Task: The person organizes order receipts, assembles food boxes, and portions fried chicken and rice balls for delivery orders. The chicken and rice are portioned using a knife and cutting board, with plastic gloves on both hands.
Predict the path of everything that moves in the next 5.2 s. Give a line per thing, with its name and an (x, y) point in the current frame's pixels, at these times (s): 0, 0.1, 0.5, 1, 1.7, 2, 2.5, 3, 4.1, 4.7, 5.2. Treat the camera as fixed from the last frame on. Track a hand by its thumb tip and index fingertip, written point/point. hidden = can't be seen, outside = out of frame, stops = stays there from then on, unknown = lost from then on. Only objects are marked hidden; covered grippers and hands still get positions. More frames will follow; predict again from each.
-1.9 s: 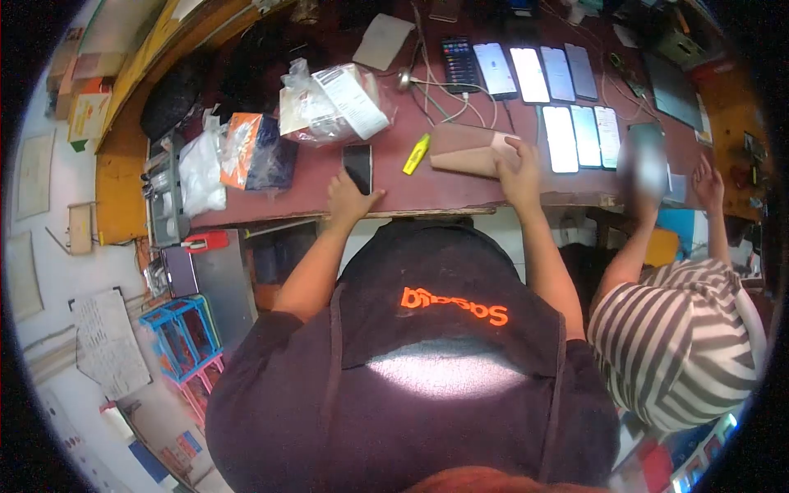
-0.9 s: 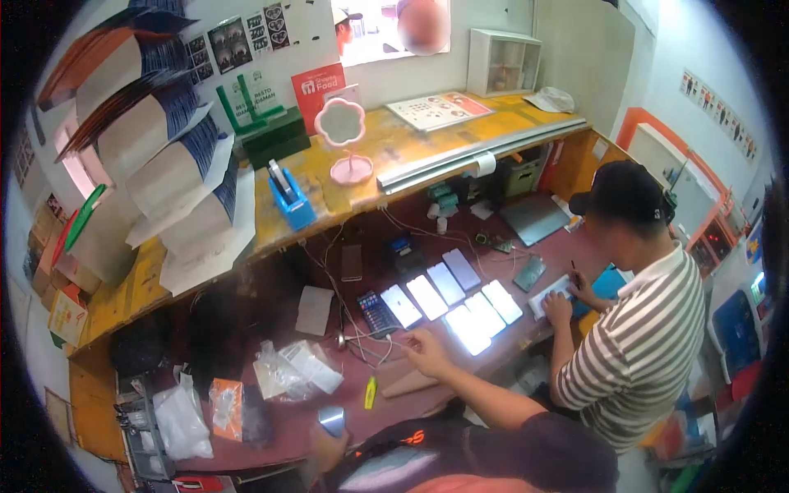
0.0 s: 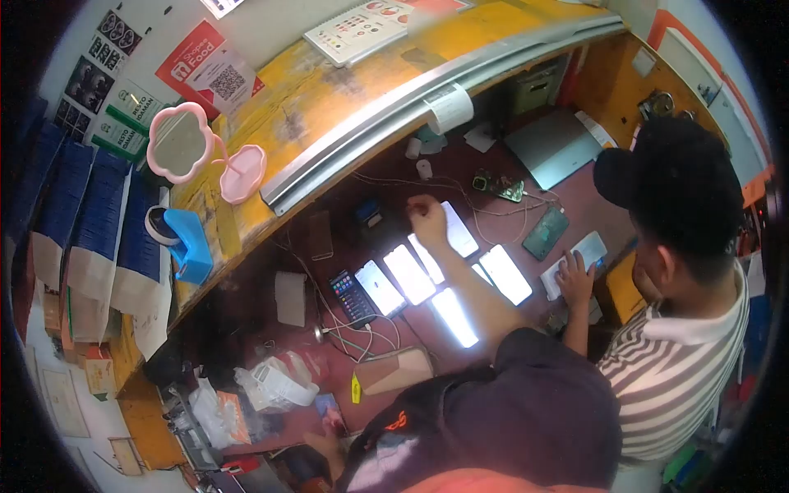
orange food boxes in a tied clear bag: (240, 417) (240, 417) (240, 417) (240, 417) (240, 417) (240, 417) (240, 417) (240, 420) (281, 398) (293, 388) (286, 390)
clear bag with red-and-white food package: (279, 383) (279, 383) (279, 383) (279, 383) (279, 383) (279, 383) (278, 383) (275, 365) stops
left hand: (329, 420)/(309, 420) (311, 421)/(291, 421) (283, 408)/(257, 409) (270, 397)/(243, 397) (271, 387)/(250, 387) (263, 376)/(238, 375) (231, 388)/(238, 389) (222, 388)/(217, 383) outside outside outside
right hand: (410, 209)/(409, 202) (426, 198)/(426, 192) (462, 175)/(463, 168) (393, 156)/(388, 149) (317, 173)/(319, 142) (319, 176)/(321, 140) (316, 180)/(311, 143) (317, 180)/(313, 140) (298, 462)/(290, 450) (301, 463)/(289, 454) (275, 462)/(255, 417)

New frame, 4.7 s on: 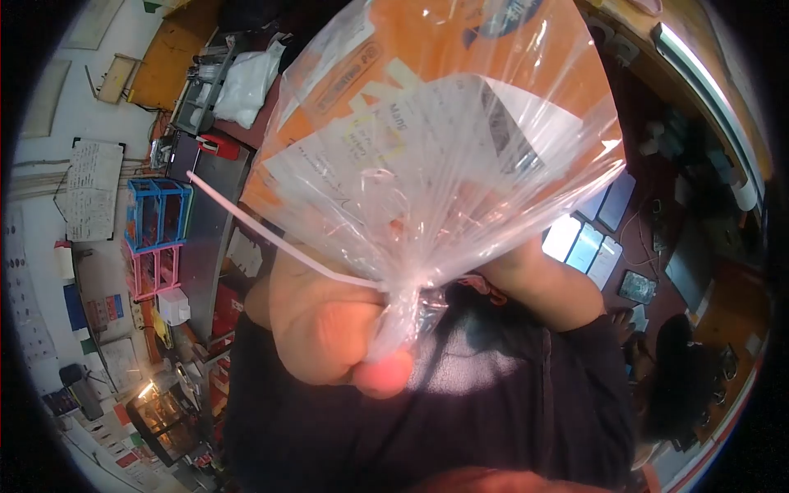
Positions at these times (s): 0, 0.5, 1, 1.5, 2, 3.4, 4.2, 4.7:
orange food boxes in a tied clear bag: (438, 129) (439, 124) (444, 129) (437, 130) (425, 119) hidden hidden hidden
left hand: (390, 389)/(369, 308) (395, 424)/(384, 319) (424, 326)/(393, 305) (406, 350)/(384, 317) (353, 366)/(359, 315) outside outside outside
right hand: (421, 230)/(418, 200) (455, 208)/(469, 114) (526, 187)/(497, 96) (532, 186)/(501, 102) (537, 175)/(501, 100) unknown

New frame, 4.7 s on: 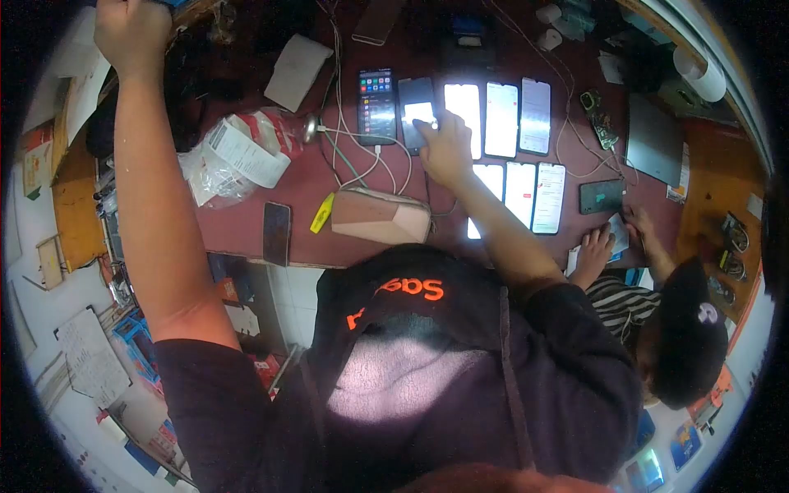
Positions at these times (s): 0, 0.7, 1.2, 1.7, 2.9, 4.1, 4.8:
smartphone in a beige case: (276, 233) (276, 233) (276, 233) (276, 233) (278, 220) (183, 319) (276, 233)
left hand: outside outside outside outside (290, 235)/(261, 219) (197, 348)/(117, 347) (279, 257)/(247, 230)
right hand: (429, 145)/(418, 122) (516, 218)/(533, 198) (519, 215)/(527, 195) (516, 208)/(533, 185) (470, 227)/(485, 201) (375, 273)/(375, 251) (325, 269)/(317, 246)

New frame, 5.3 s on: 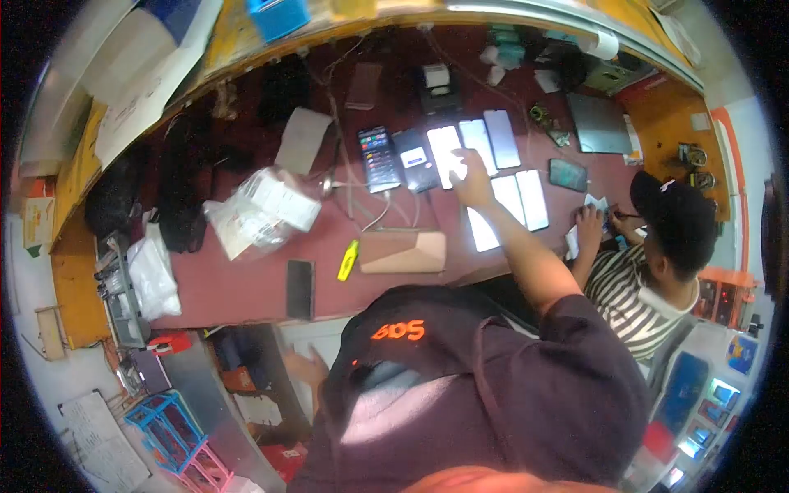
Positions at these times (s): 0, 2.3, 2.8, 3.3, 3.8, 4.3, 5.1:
long printed order receipt: (436, 76) hidden hidden hidden (500, 150) (479, 196) (430, 377)

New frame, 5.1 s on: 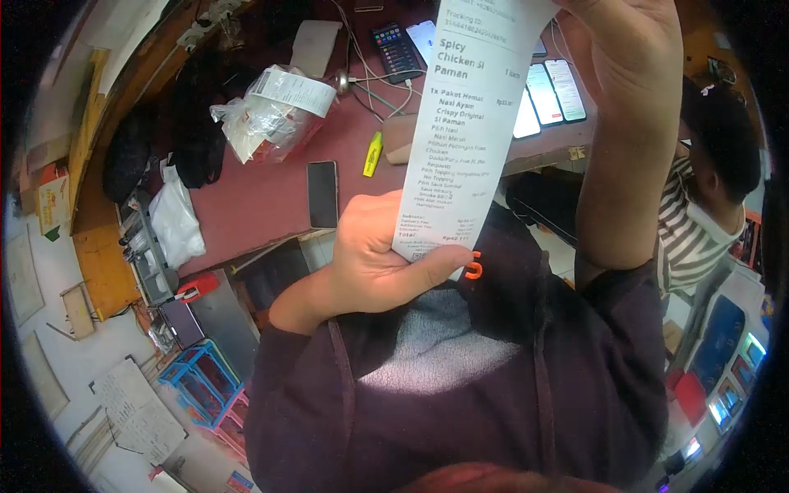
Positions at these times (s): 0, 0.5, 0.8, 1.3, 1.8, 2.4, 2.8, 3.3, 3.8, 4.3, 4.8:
long printed order receipt: (462, 123) (437, 157) (438, 146) outside outside hidden hidden hidden hidden hidden outside
left hand: (463, 252)/(466, 239) (436, 287)/(440, 274) (432, 279)/(439, 261) (382, 201)/(386, 206) (368, 174)/(369, 169) (406, 150)/(401, 144) (442, 130)/(434, 121) (416, 136)/(407, 127) (398, 139)/(389, 135) (396, 147)/(385, 142) (381, 174)/(365, 170)

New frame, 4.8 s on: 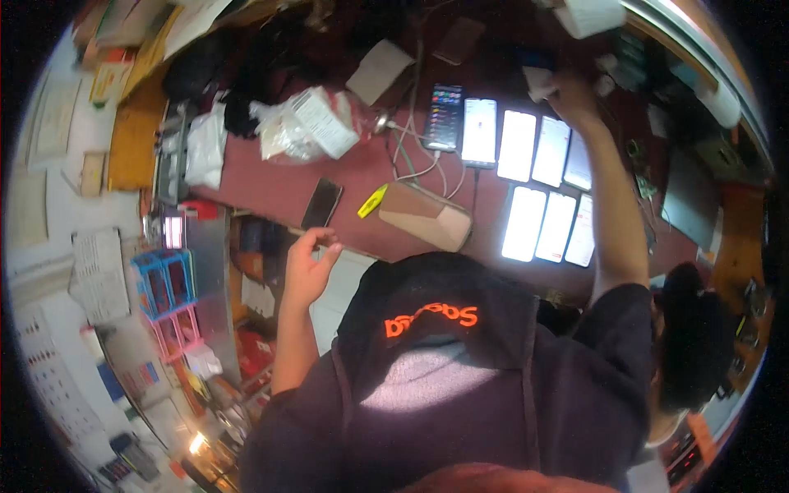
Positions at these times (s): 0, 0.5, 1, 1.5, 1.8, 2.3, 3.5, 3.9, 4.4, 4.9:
short printed order ticket: (539, 83) (437, 152) (215, 387) (220, 417) (225, 407) (285, 268) (319, 132) (326, 136) (327, 142) (324, 151)
printed order slip: hidden hidden hidden hidden hidden (533, 88) (538, 61) (540, 53) (538, 44) (539, 40)
left hand: (340, 247)/(334, 233) (346, 277)/(331, 249) (224, 401)/(208, 395) (227, 427)/(212, 420) (243, 424)/(212, 407) (285, 308)/(270, 249) (279, 187)/(308, 102) (274, 177)/(319, 109) (288, 186)/(306, 118) (290, 198)/(299, 125)
right hand: (546, 91)/(547, 84) (445, 169)/(429, 144) (207, 385)/(185, 374) (205, 412)/(196, 406) (198, 401)/(179, 387) (456, 172)/(463, 153) (539, 54)/(550, 47) (541, 43)/(554, 30) (537, 32)/(547, 21) (542, 24)/(549, 11)

